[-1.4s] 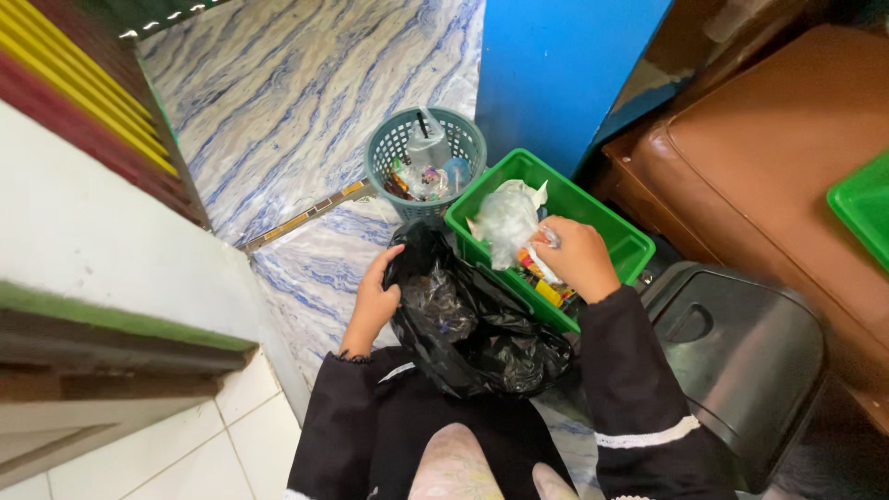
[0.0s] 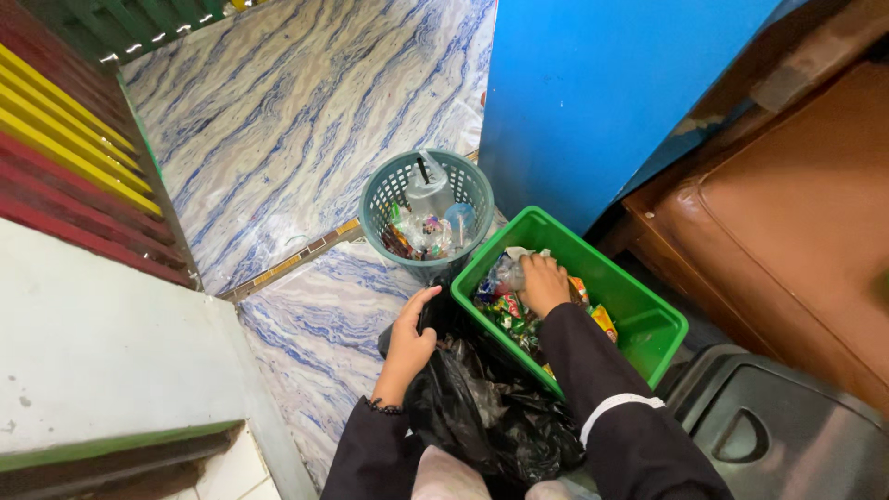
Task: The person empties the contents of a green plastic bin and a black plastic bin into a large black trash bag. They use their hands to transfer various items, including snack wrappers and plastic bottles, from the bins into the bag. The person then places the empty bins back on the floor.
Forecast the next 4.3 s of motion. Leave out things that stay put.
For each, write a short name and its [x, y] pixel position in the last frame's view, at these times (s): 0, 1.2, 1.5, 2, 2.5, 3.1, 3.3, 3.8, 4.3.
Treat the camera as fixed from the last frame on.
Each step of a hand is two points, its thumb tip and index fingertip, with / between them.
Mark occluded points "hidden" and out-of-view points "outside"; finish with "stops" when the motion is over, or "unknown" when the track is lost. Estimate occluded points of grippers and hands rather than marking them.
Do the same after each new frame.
black trash bag: [486, 410] [483, 409] [474, 409] [494, 412] [482, 405] [493, 402] [493, 411] [469, 402] [475, 388]
crumpled white paper: [525, 258] [479, 388] [493, 412] stops
green and yellow snack wrapper: hidden [523, 308] [523, 308] [523, 308] [511, 310] [542, 292] [543, 314] hidden hidden
left hand: [425, 331]/[436, 290] [403, 386]/[415, 339] [410, 375]/[420, 327] [430, 357]/[441, 312] [423, 346]/[433, 303] [415, 362]/[425, 315] [407, 371]/[419, 326] [388, 384]/[387, 362] [388, 361]/[370, 328]
right hand: [522, 294]/[521, 256] [474, 409]/[466, 402] [492, 369]/[487, 356] [517, 301]/[529, 304] [524, 292]/[531, 298] [559, 278]/[563, 278] [561, 291]/[568, 284] [509, 405]/[519, 387] [563, 400]/[589, 394]

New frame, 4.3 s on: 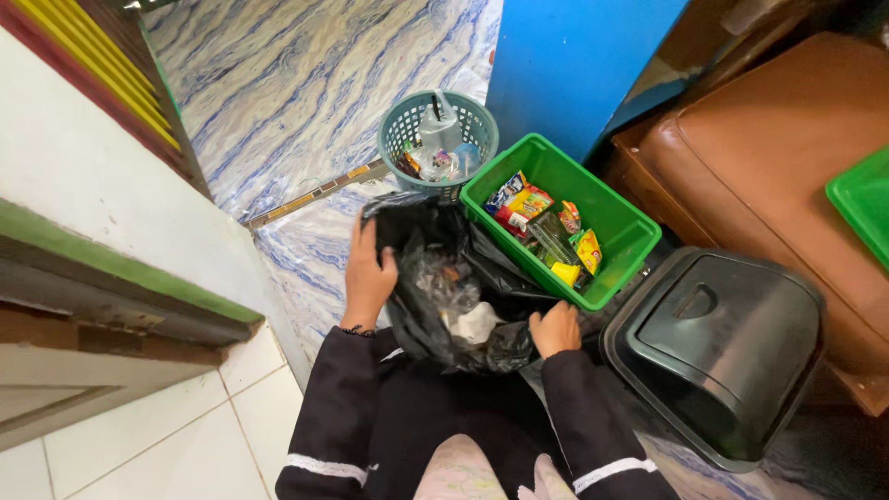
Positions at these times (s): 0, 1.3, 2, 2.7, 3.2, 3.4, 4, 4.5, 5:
black trash bag: [458, 289] [476, 302] [477, 303] [474, 305] [473, 304] [473, 310] [459, 302] [474, 311] [475, 306]
small yellow plastic cup: [565, 274] [545, 239] [417, 252] stops
red and yellow snack wrapper: [526, 204] [526, 204] [526, 204] [515, 216] [519, 199] [526, 165] [429, 267] stops
clear plastic clamshell container: [550, 239] [550, 239] [550, 239] [550, 239] [550, 239] [550, 239] [550, 239] [541, 224] [532, 217]
left hand: [386, 247]/[372, 214] [423, 249]/[423, 217] [423, 243]/[420, 218] [428, 235]/[429, 213] [416, 242]/[420, 218] [411, 249]/[414, 225] [402, 261]/[404, 232] [425, 255]/[426, 230] [431, 251]/[432, 225]
right hand: [536, 314]/[558, 311] [558, 236]/[559, 238] [533, 224]/[551, 192] [507, 251]/[503, 216] [536, 212]/[533, 196] [544, 194]/[549, 167] [470, 279]/[467, 246] [540, 245]/[561, 231] [552, 240]/[552, 242]

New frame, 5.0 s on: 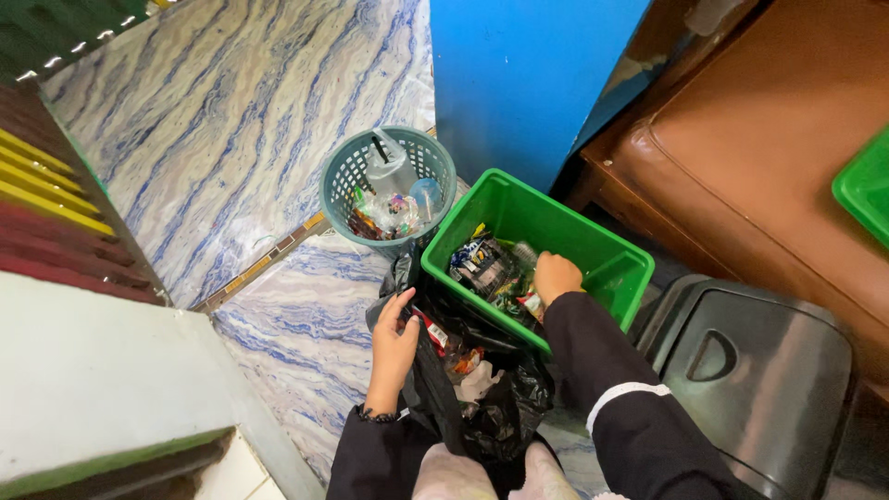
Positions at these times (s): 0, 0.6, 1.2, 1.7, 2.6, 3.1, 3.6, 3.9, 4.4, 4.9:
black trash bag: [475, 375] [466, 370] [459, 367] [457, 374] [446, 373] [450, 365] [470, 370] [485, 381] [495, 382] [473, 381]
clear plastic clamshell container: [521, 269] [507, 332] [450, 416] [434, 440] [444, 362] [482, 369] stops
left hand: [415, 320]/[411, 290] [389, 330]/[385, 299] [379, 332]/[375, 298] [377, 331]/[373, 297] [361, 368]/[363, 323] [379, 348]/[365, 311] [387, 340]/[368, 298] [404, 337]/[407, 320] [420, 312]/[427, 294] [424, 313]/[436, 308]
right hand: [546, 267]/[546, 267] [521, 319]/[527, 307] [522, 375]/[527, 350] [497, 387]/[500, 357] [462, 377]/[442, 363] [541, 380]/[561, 366] [566, 350]/[564, 338] [549, 354]/[557, 348] [526, 266]/[536, 249] [477, 254]/[492, 246]

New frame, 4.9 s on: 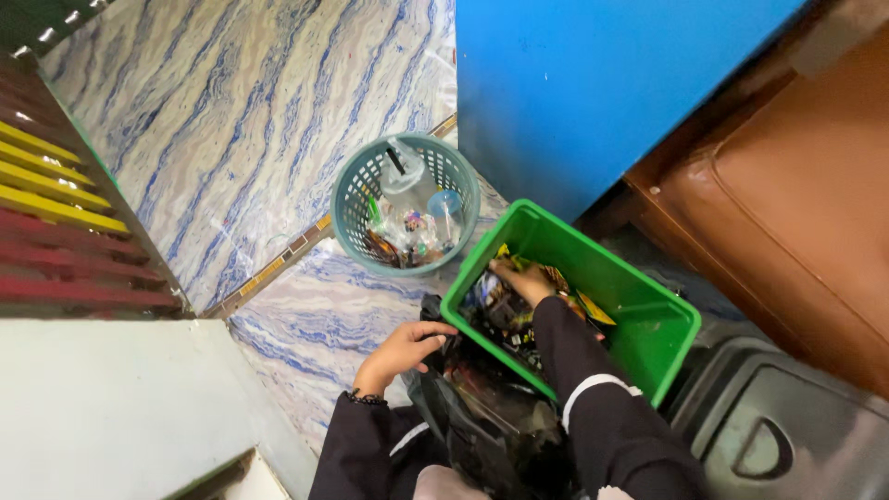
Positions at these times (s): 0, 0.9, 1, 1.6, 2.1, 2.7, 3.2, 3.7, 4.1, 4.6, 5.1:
black trash bag: [493, 417] [517, 425] [514, 422] [504, 426] [532, 433] [496, 415] [516, 417] [512, 419] [502, 433] [503, 448] [512, 429]
bunch of black, blue and yellow wrappers: [500, 289] [556, 244] [538, 272] [511, 401] [491, 388] [491, 388] [491, 388] [491, 388] hidden hidden hidden
bunch of green and orange wrappers: hidden [560, 318] [560, 318] [560, 318] [560, 318] [517, 311] [523, 299] [543, 326] [457, 381] [469, 386] [470, 393]
left hand: [442, 341]/[455, 333] [414, 365]/[432, 325] [412, 377]/[428, 331] [419, 405]/[431, 349] [443, 384]/[453, 338] [438, 356]/[450, 317] [432, 359]/[445, 314] [411, 388]/[424, 339] [411, 396]/[423, 342] [426, 403]/[428, 355] [437, 364]/[437, 327]
right hand: [496, 268]/[512, 254] [562, 259]/[569, 245] [546, 293]/[556, 270] [503, 395]/[528, 367] [565, 299]/[586, 263] [527, 341]/[532, 291] [543, 315]/[542, 298] [562, 313]/[564, 277] [472, 379]/[470, 357] [482, 404]/[488, 359] [547, 298]/[549, 286]

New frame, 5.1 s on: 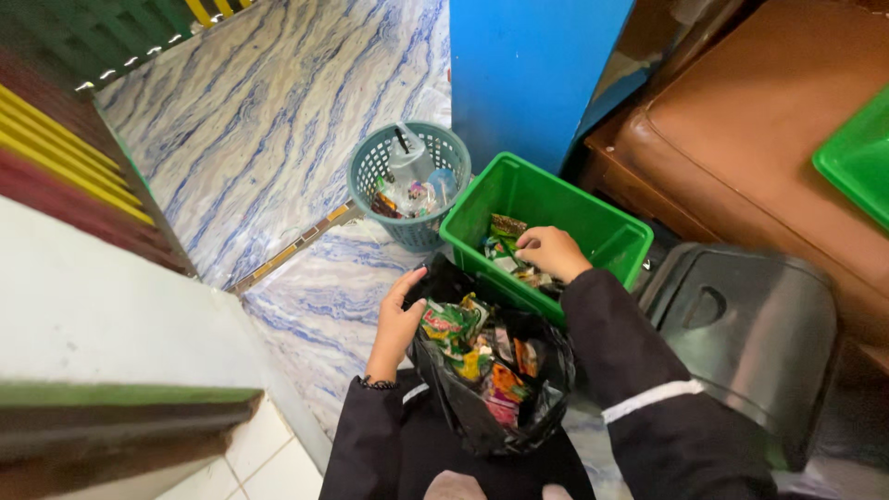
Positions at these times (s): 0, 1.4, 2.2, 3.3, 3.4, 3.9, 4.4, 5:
black trash bag: [489, 361] [462, 339] [486, 365] [478, 356] [477, 359] [476, 346] [484, 343] [460, 346]
green plastic bin: [546, 236] [546, 236] [546, 236] [546, 236] [546, 236] [546, 236] [550, 240] [516, 247]
lime green peanut wrapper: [507, 229] [481, 262] [518, 222] outside stops
left hand: [423, 305]/[423, 272] [421, 290]/[426, 291] [407, 302]/[408, 286] [405, 296]/[401, 292] [405, 295]/[396, 280] [408, 275]/[400, 250] [420, 272]/[416, 247] [353, 280]/[338, 257]
right hand: [519, 253]/[522, 247] [482, 306]/[483, 278] [537, 232]/[531, 217] [551, 365]/[557, 332] [546, 356]/[552, 328] [542, 357]/[570, 348] [574, 308]/[573, 306] [569, 314]/[569, 312]

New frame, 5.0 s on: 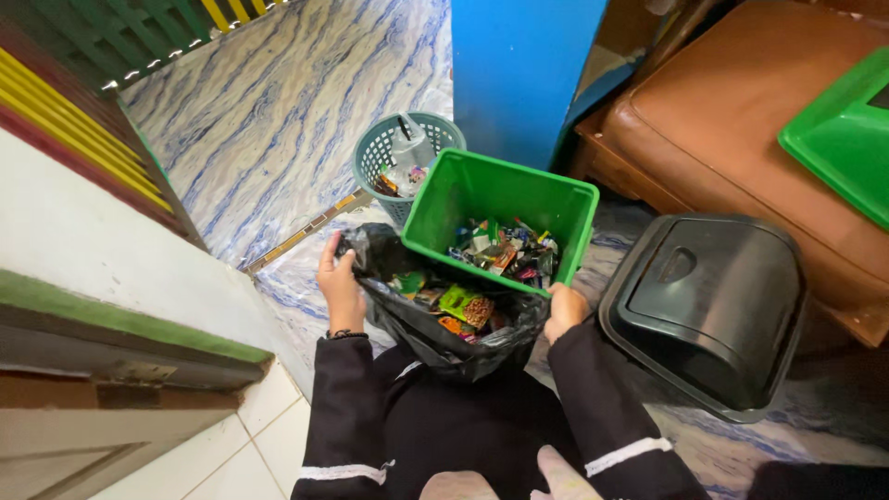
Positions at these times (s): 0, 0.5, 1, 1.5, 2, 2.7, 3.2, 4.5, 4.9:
black trash bag: [451, 317] [465, 344] [458, 338] [451, 355] [444, 351] [463, 349] [464, 354] [448, 340] [456, 337]
green plastic bin: [500, 222] [495, 234] [467, 251] [460, 264] [465, 266] [465, 261] [458, 265] [447, 255] [451, 249]
left hand: [352, 253]/[338, 233] [407, 243]/[395, 239] [379, 270]/[373, 261] [359, 293]/[359, 277] [359, 271]/[363, 259] [381, 239]/[378, 272] [382, 269]/[386, 285] [369, 278]/[371, 268] [387, 278]/[388, 277]
right hand: [553, 288]/[554, 287] [557, 297]/[549, 300] [564, 305]/[562, 304] [529, 312]/[566, 295] [534, 330]/[546, 313] [567, 246]/[548, 257] [530, 269]/[544, 281] [526, 276]/[523, 283] [536, 252]/[533, 254]

